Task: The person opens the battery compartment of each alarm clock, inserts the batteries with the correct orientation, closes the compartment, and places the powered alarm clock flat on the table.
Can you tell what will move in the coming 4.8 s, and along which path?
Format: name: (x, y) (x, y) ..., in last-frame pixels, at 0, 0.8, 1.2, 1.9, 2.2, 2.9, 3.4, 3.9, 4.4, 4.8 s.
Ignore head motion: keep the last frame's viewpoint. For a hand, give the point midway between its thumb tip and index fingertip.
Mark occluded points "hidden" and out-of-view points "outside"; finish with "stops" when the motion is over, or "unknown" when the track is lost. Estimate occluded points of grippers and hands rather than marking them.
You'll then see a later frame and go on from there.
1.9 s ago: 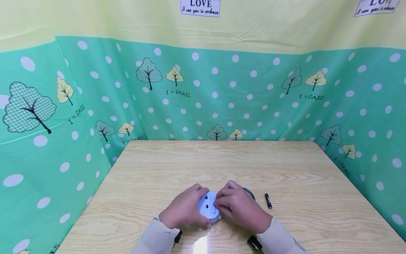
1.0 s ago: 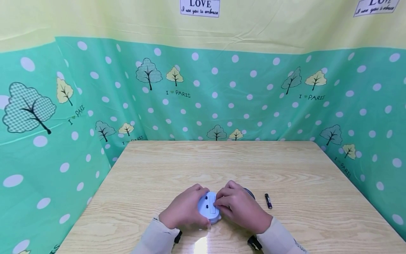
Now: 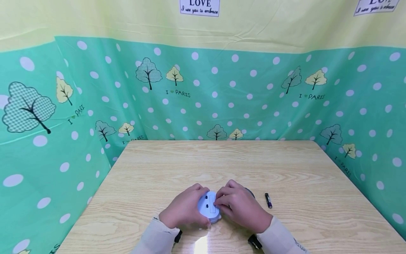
light blue square alarm clock: (209, 207) (209, 207) (208, 208) (207, 208) (207, 208) (207, 204) (206, 199) (206, 197) (204, 194) (203, 192)
left hand: (208, 210) (208, 210) (204, 209) (200, 211) (200, 211) (200, 208) (200, 204) (201, 202) (199, 198) (198, 196)
right hand: (213, 208) (213, 208) (216, 206) (222, 203) (222, 203) (224, 203) stops

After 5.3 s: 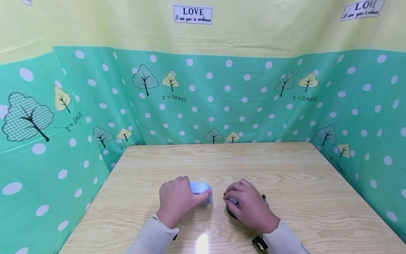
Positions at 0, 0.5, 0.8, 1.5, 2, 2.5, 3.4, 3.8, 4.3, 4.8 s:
light blue square alarm clock: (200, 193) (199, 191) (198, 190) (199, 188) (201, 182) (202, 179) stops
black round twin-bell alarm clock: (233, 207) (233, 207) (233, 207) (233, 207) (233, 207) (233, 207) (233, 207) (233, 207) (243, 203) (246, 202)
left hand: (195, 195) (195, 193) (195, 192) (196, 187) (198, 181) (199, 178) (208, 174) (223, 185) (240, 199) (245, 203)
right hand: (223, 204) (223, 203) (223, 203) (225, 201) (227, 200) (232, 195) (240, 191) (244, 189) (247, 190) (249, 189)

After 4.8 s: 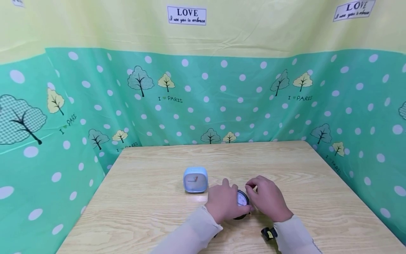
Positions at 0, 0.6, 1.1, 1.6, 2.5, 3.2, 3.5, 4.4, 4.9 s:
black round twin-bell alarm clock: (240, 202) (241, 200) (241, 195) (241, 193) (238, 192) (237, 193) (236, 196) stops
left hand: (241, 202) (241, 199) (241, 195) (240, 194) (237, 191) (233, 196) (233, 196) (231, 202) (231, 203)

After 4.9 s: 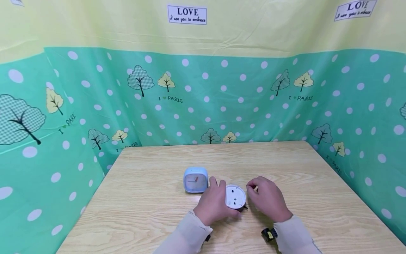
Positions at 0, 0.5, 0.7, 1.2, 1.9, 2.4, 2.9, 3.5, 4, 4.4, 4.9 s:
white battery cover: (240, 196) (239, 196) (239, 196) (238, 194) (238, 193) (238, 194) (238, 195) (239, 195) (241, 192) (245, 189) (248, 188)
right hand: (247, 189) (244, 191) (242, 193) (238, 199) (239, 199) (238, 199) (238, 199) (239, 198) (242, 193) (246, 190) (250, 190)

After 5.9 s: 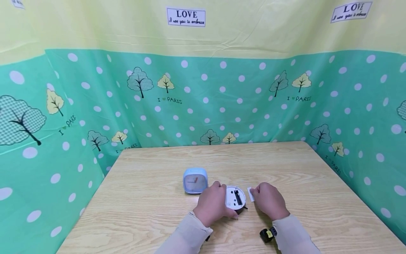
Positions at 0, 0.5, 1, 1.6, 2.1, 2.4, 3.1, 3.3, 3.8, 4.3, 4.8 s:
black AA battery: hidden hidden (263, 206) (261, 197) (260, 189) (254, 186) (246, 184) (243, 186) (239, 195) stops
right hand: (254, 197) (253, 196) (258, 194) (260, 202) (257, 191) (251, 187) (244, 185) (242, 188) (238, 194) (237, 197) (238, 199)

